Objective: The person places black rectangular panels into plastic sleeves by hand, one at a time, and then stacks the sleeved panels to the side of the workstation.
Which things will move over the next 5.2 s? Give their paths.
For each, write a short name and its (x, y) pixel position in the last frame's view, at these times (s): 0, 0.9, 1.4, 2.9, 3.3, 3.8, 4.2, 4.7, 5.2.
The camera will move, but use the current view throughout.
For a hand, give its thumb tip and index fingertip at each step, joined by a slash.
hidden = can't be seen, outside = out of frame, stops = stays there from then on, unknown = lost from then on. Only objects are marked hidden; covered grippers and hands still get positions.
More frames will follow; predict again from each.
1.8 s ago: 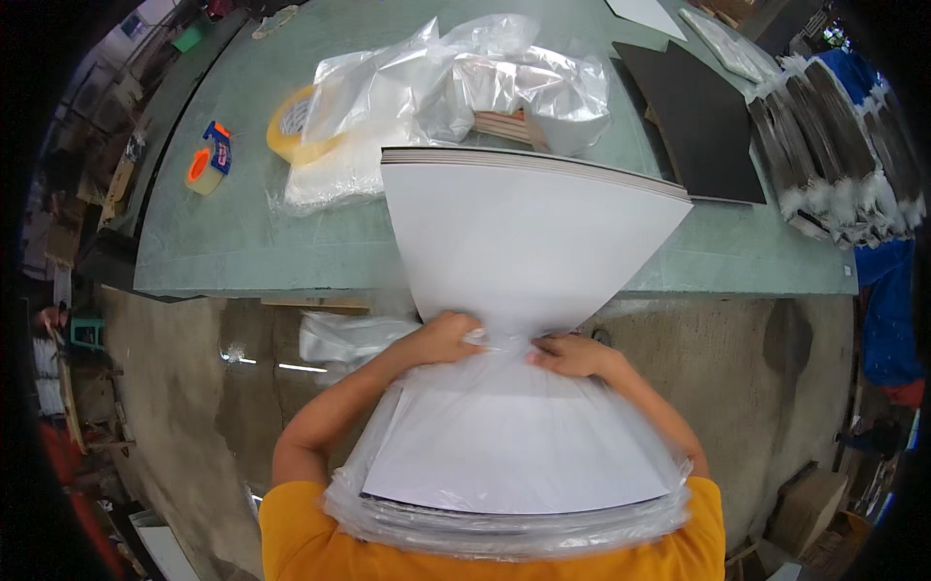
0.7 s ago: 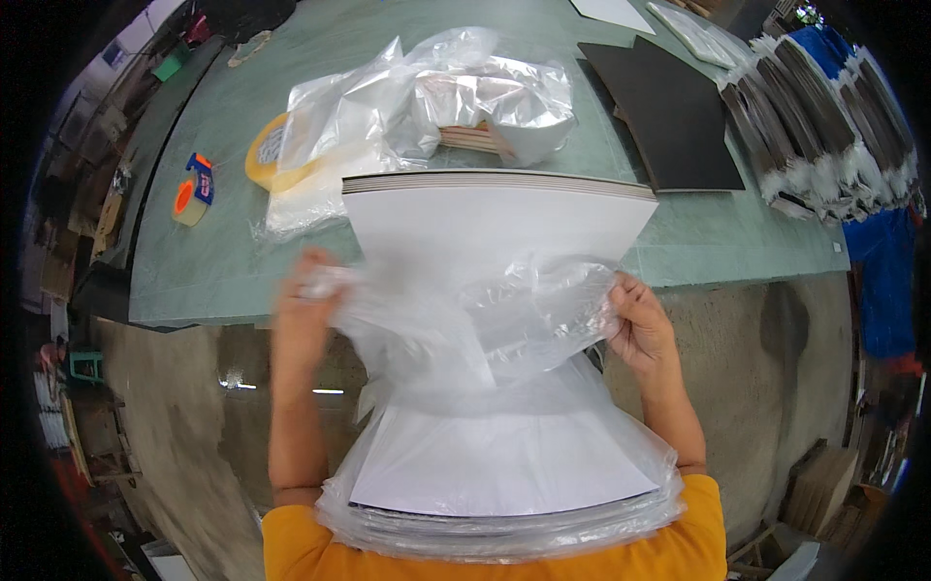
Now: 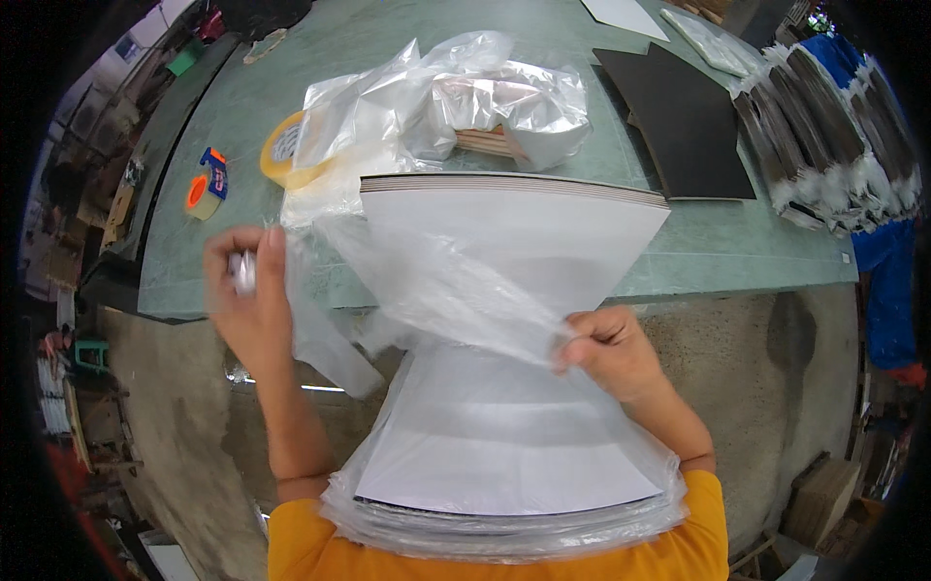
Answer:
black and white rectangular panel: (506, 259) (506, 259) (506, 259) (503, 421) (484, 419) (499, 438) stops
clear plastic sleeve: (458, 298) (480, 413) (498, 281) (503, 425) (484, 426) (500, 443) stops
clear plastic sleeve: hidden hidden hidden hidden hidden hidden (487, 335) (498, 311) (558, 330)
small bunch of clear plastic sleeves: (320, 327) (379, 327) (347, 350) (346, 383) (359, 368) (487, 335) (423, 351) (410, 353) (382, 352)
left hand: (290, 247)/(277, 235) (404, 451)/(434, 440) (329, 294)/(320, 300) (419, 345)/(419, 345) (418, 456)/(428, 443) (534, 319)/(543, 267) (463, 331)/(465, 271) (446, 290)/(437, 261) (321, 340)/(322, 346)
right hand: (570, 363)/(562, 363) (577, 410)/(570, 392) (671, 256)/(678, 227) (572, 344)/(567, 344) (621, 488)/(559, 485) (491, 346)/(488, 331) (528, 374)/(512, 294) (544, 330)/(545, 320) (671, 274)/(659, 276)

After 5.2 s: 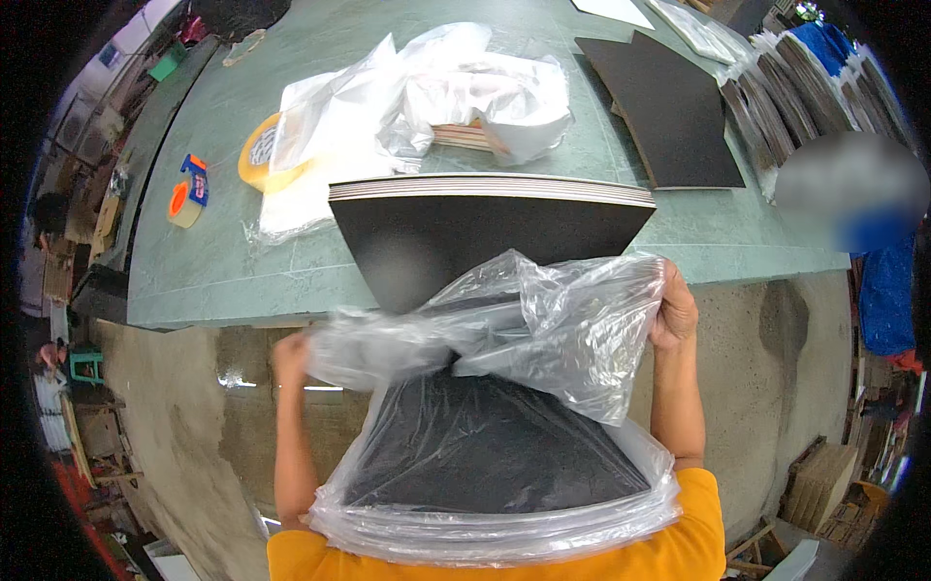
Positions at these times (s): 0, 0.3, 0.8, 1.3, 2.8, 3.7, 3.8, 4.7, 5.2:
black and white rectangular panel: (487, 237) (487, 237) (487, 237) (487, 237) (476, 294) (490, 375) (481, 389) (481, 440) (481, 440)
clear plastic sleeve: (545, 327) (470, 357) (432, 301) (454, 370) (471, 305) (496, 380) (481, 395) (484, 444) (484, 444)
small bunch of clear plastic sleeves: (371, 349) (399, 346) (337, 310) (406, 346) (381, 358) hidden hidden (344, 363) (365, 352)
left hand: (310, 338)/(311, 345) (403, 317)/(403, 310) (374, 293)/(363, 271) (429, 295)/(452, 310) (334, 273)/(345, 207) (397, 344)/(403, 341) (404, 347)/(406, 345) (333, 366)/(337, 349) (497, 328)/(502, 308)
right hand: (660, 271)/(647, 273) (533, 318)/(533, 323) (537, 367)/(533, 356) (499, 473)/(476, 446) (643, 279)/(653, 227) (584, 334)/(584, 332) (575, 346)/(574, 348) (616, 366)/(587, 372) (483, 372)/(486, 346)

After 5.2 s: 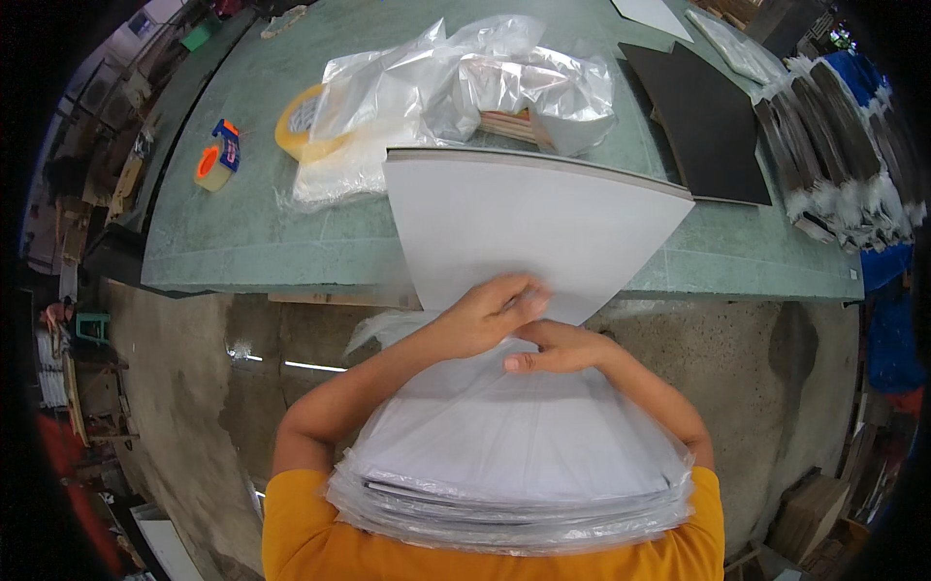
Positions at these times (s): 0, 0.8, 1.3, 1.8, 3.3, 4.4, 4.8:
black and white rectangular panel: (524, 244) (524, 244) (524, 244) (524, 244) (525, 254) (513, 423) (512, 410)
clear plastic sleeve: hidden (532, 291) (539, 312) (459, 260) (532, 234) (513, 420) (512, 416)
left hand: (528, 317)/(533, 298) (496, 257)/(484, 256) (529, 290)/(490, 286) (454, 317)/(441, 278) (345, 220)/(370, 143) (418, 347)/(422, 351) (430, 319)/(433, 319)
right hand: (509, 361)/(511, 336) (555, 345)/(557, 292) (570, 306)/(570, 318) (593, 342)/(583, 308) (694, 261)/(688, 200) (606, 350)/(606, 358) (584, 317)/(586, 317)

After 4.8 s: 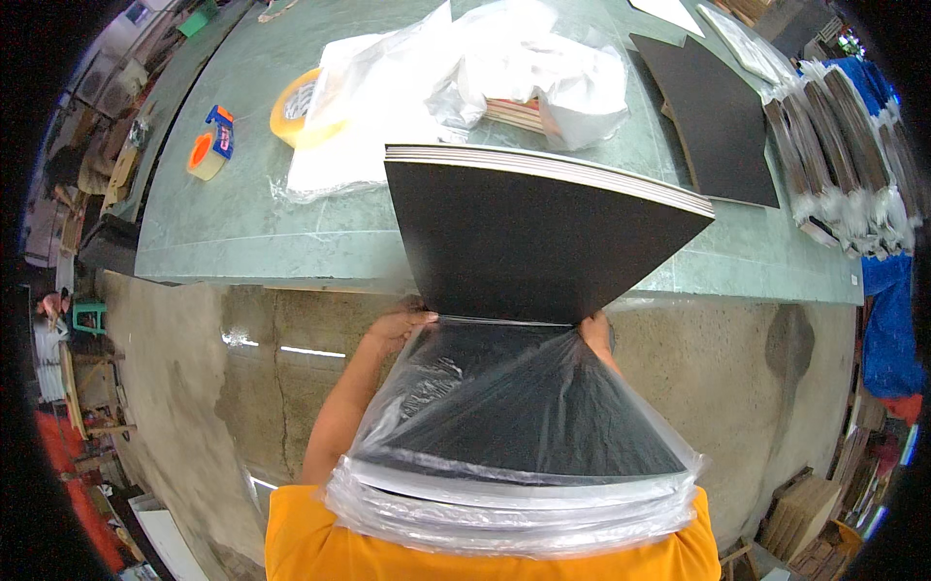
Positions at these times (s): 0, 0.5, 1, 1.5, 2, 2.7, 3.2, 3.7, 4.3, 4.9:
black and white rectangular panel: (512, 404) (514, 421) (511, 396) (508, 391) (528, 475) stops
clear plastic sleeve: (512, 410) (514, 421) (511, 401) (508, 395) (527, 480) stops
clear plastic sleeve: hidden hidden hidden hidden hidden hidden hidden hidden (518, 297) (590, 390)
large bunch of clear plastic sleeves: (400, 68) (400, 68) (407, 53) (412, 23) (389, 89) (504, 231) (510, 294) (418, 276) (379, 289) (385, 293)
left hand: (429, 312)/(432, 311) (469, 379)/(487, 361) (416, 10)/(408, 15) outside (209, 30)/outside (582, 321)/(582, 246) (382, 291)/(387, 273) (530, 359)/(517, 332) (501, 363)/(492, 351) (534, 421)/(539, 392)
right hand: (585, 309)/(587, 308) (542, 385)/(518, 368) (531, 345)/(526, 332) (527, 341)/(524, 330) (564, 403)/(557, 246) (564, 291)/(557, 276) (663, 259)/(628, 256) (561, 309)/(556, 321) (551, 326)/(548, 335) (591, 407)/(605, 365)

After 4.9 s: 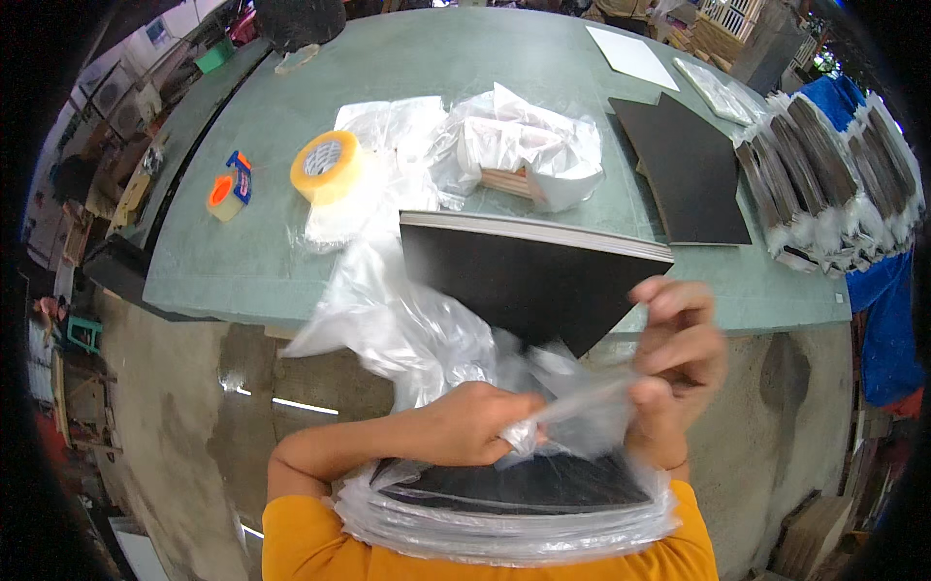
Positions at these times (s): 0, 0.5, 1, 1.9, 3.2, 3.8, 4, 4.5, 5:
black and white rectangular panel: (527, 290) (527, 290) (527, 290) (515, 303) (508, 450) stops
clear plastic sleeve: (575, 407) (563, 420) (548, 363) (525, 304) (508, 456) stops
clear plastic sleeve: hidden hidden hidden hidden hidden (507, 367) (491, 360) (509, 353) (487, 357)
large bunch of clear plastic sleeves: (400, 327) (470, 366) (390, 338) (393, 346) (380, 366) (456, 372) (438, 370) (389, 361) (349, 359)
left hand: (527, 435)/(531, 411) (473, 433)/(486, 425) (429, 397)/(432, 391) (377, 286)/(419, 231) (499, 365)/(501, 354) (507, 350)/(493, 345) (495, 320)/(481, 325) (501, 358)/(486, 353) (479, 349)/(465, 352)
right hand: (573, 404)/(583, 371) (605, 456)/(586, 465) (614, 367)/(602, 344) (683, 338)/(679, 285) (515, 394)/(510, 379) (538, 319)/(527, 299) (512, 409)/(501, 383) (519, 330)/(512, 344) (492, 324)/(485, 345)

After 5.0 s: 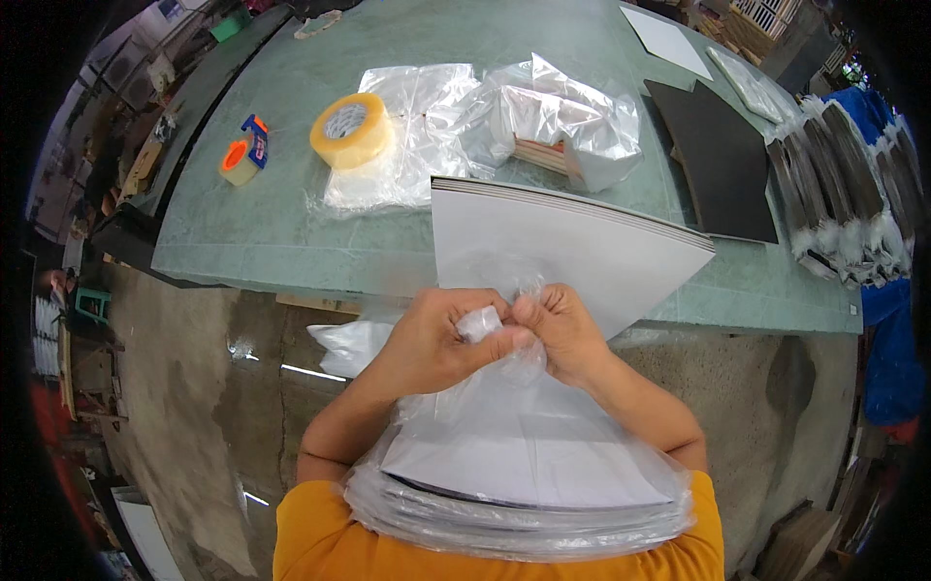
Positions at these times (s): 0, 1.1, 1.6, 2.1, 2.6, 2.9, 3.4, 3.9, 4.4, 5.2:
black and white rectangular panel: (553, 264) (553, 264) (553, 264) (553, 264) (553, 264) (553, 264) (553, 264) (544, 304) (534, 372) (520, 419)
clear plastic sleeve: (516, 341) (525, 341) (427, 305) (483, 339) (577, 373) (626, 378) (536, 280) (562, 293) (541, 375) (520, 424)
large bunch of clear plastic sleeves: (367, 343) (378, 354) (336, 322) (431, 337) (435, 345) (435, 351) (382, 307) (396, 319) (383, 343) (423, 351)
left hand: (508, 333)/(492, 335) (521, 345)/(513, 346) (335, 264)/(316, 248) (464, 341)/(478, 333) (458, 422)/(467, 403) (482, 472)/(485, 460) (387, 253)/(382, 241) (403, 276)/(429, 223) (436, 334)/(444, 333) (447, 342)/(439, 329)
right hand: (524, 306)/(513, 328) (532, 263)/(529, 319) (539, 338)/(532, 359) (489, 389)/(488, 380) (620, 418)/(636, 394) (667, 343)/(667, 326) (689, 330)/(688, 302) (718, 334)/(722, 299) (591, 363)/(589, 360) (576, 376)/(569, 365)

